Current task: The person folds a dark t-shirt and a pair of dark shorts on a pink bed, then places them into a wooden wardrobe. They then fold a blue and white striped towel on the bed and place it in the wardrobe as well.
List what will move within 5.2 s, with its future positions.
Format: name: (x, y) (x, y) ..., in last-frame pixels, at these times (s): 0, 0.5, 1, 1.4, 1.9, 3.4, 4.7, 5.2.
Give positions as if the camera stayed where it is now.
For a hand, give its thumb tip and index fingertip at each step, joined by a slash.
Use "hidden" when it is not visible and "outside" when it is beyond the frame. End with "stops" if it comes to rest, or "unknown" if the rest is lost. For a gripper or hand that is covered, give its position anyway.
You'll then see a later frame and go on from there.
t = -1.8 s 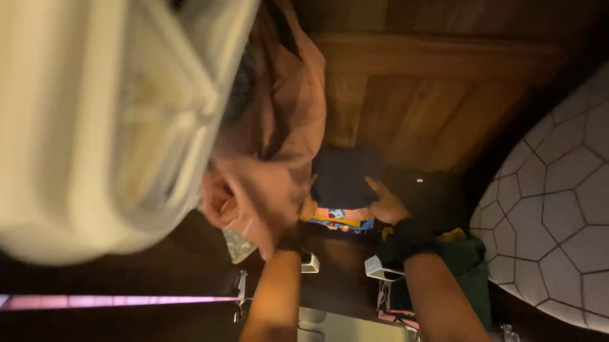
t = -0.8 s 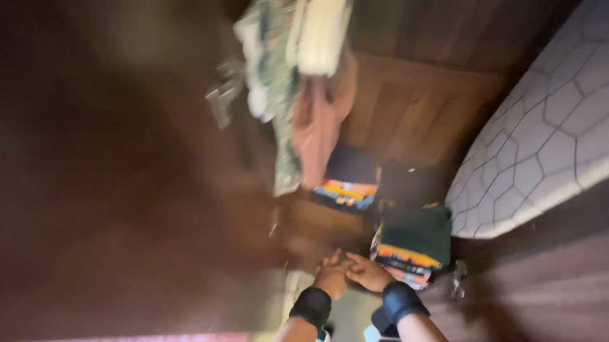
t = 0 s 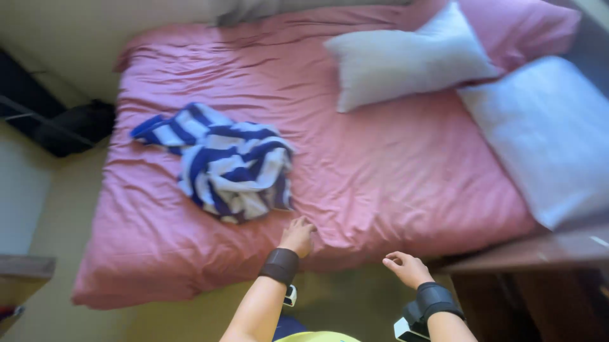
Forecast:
blue and white striped towel: (228, 166) (228, 166) (226, 146) (234, 135) (206, 152) (121, 188) (161, 190) (159, 201)
left hand: (308, 238)/(315, 229) (229, 214)/(232, 206) (231, 182)/(234, 177) (258, 186)/(257, 182) (196, 184)/(201, 179) (146, 222)/(150, 211) (102, 180)/(102, 180) (77, 203)/(80, 198)
right hand: (383, 261)/(388, 258) (317, 220)/(321, 217) (294, 193)/(297, 188) (268, 191)/(266, 182) (273, 219)/(271, 214) (147, 247)/(158, 246) (280, 128)/(289, 131) (315, 207)/(321, 205)

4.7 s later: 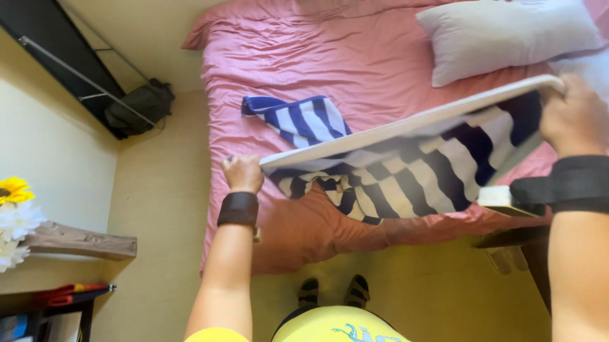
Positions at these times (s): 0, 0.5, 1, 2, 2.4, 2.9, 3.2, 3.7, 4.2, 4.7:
blue and white striped towel: (390, 166) (357, 177) (348, 179) (329, 177) (332, 170) (322, 181) (320, 178) (318, 182) (314, 182) (333, 176)
left hand: (260, 162)/(258, 162) (256, 187)/(254, 182) (242, 187)/(244, 183) (261, 188)/(262, 176) (324, 239)/(324, 230) (275, 211)/(271, 196) (307, 229)/(307, 220) (286, 215)/(287, 195) (300, 232)/(301, 225) (269, 228)/(280, 210)
right hand: (541, 83)/(548, 85) (502, 170)/(506, 168) (448, 194)/(450, 185) (377, 237)/(383, 228) (330, 236)/(327, 229) (350, 222)/(351, 216) (326, 226)/(316, 218) (355, 181)/(349, 173) (342, 180)/(338, 174) (397, 156)/(390, 136)

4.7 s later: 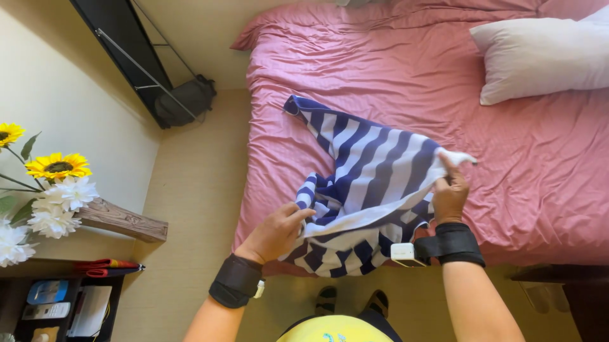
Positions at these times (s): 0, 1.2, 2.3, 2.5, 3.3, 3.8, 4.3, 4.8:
blue and white striped towel: (371, 188) (351, 183) (378, 198) (410, 219) (529, 300) (557, 304) (551, 252) (513, 262)
left hand: (302, 228)/(315, 213) (363, 220)/(364, 212) (458, 257)/(468, 256) (556, 314)/(571, 311) outside (495, 210)/(507, 205) (467, 197)/(468, 192) (445, 203)/(432, 202)
right hand: (439, 179)/(435, 158) (381, 211)/(381, 201) (440, 261)/(450, 252) (482, 292)/(490, 287) outside outside outside outside

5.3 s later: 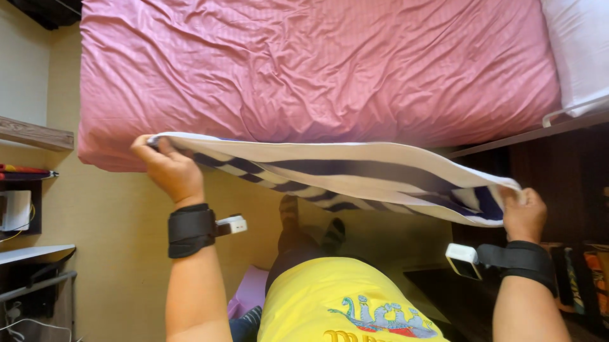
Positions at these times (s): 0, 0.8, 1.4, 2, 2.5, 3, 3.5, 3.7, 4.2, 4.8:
blue and white striped towel: (343, 176) (276, 169) (221, 105) (225, 86) (226, 90) (220, 102) (226, 91) (225, 93) (224, 85) (246, 75)
left hand: (166, 137)/(157, 135) (72, 160)/(61, 159) (3, 81)/outside (156, 76)/(156, 76) (183, 68)/(186, 66) (181, 70)/(180, 71) (124, 60)/(128, 55) (121, 65)/(126, 63) (158, 100)/(164, 100) (298, 66)/(301, 61)
right hand: (518, 193)/(517, 205) (476, 161)/(476, 157) (446, 56)/(449, 47) (279, 68)/(278, 65) (234, 68)/(239, 66) (234, 69)/(236, 64) (237, 68)/(241, 56) (244, 65)/(251, 63) (253, 62)/(258, 61) (235, 38)/(233, 42)

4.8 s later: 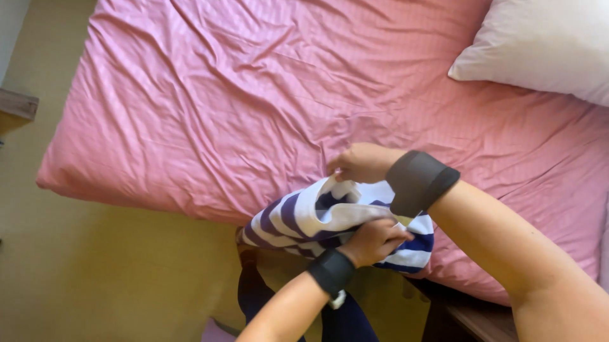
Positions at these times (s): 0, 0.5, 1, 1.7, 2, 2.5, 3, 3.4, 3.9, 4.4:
blue and white striped towel: (333, 220) (354, 231) (367, 253) outside outside outside outside outside (311, 172) (314, 164)
left hand: (403, 242)/(409, 238) (444, 201)/(445, 183) (398, 320)/(410, 321) outside outside outside outside (40, 294)/(73, 305) (239, 143)/(240, 134) (245, 159)/(238, 158)
right hand: (339, 179)/(330, 174) (361, 180)/(352, 175) (383, 212)/(375, 202) outside outside outside outside outside (394, 179)/(411, 165) (380, 201)/(387, 201)

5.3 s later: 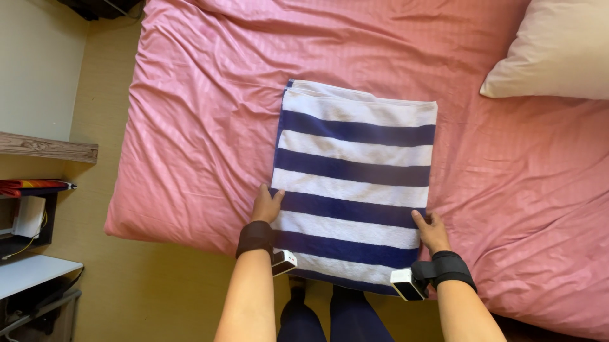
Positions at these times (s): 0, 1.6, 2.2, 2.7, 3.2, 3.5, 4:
blue and white striped towel: (354, 185) outside (347, 233) (337, 260) (345, 205) (349, 160) (352, 159)
left hand: (282, 191)/(269, 185) (173, 116)/(144, 79) (245, 287)/(256, 280) (235, 319)/(243, 305) (254, 200)/(249, 181) (280, 149)/(254, 127) (282, 164)/(269, 150)

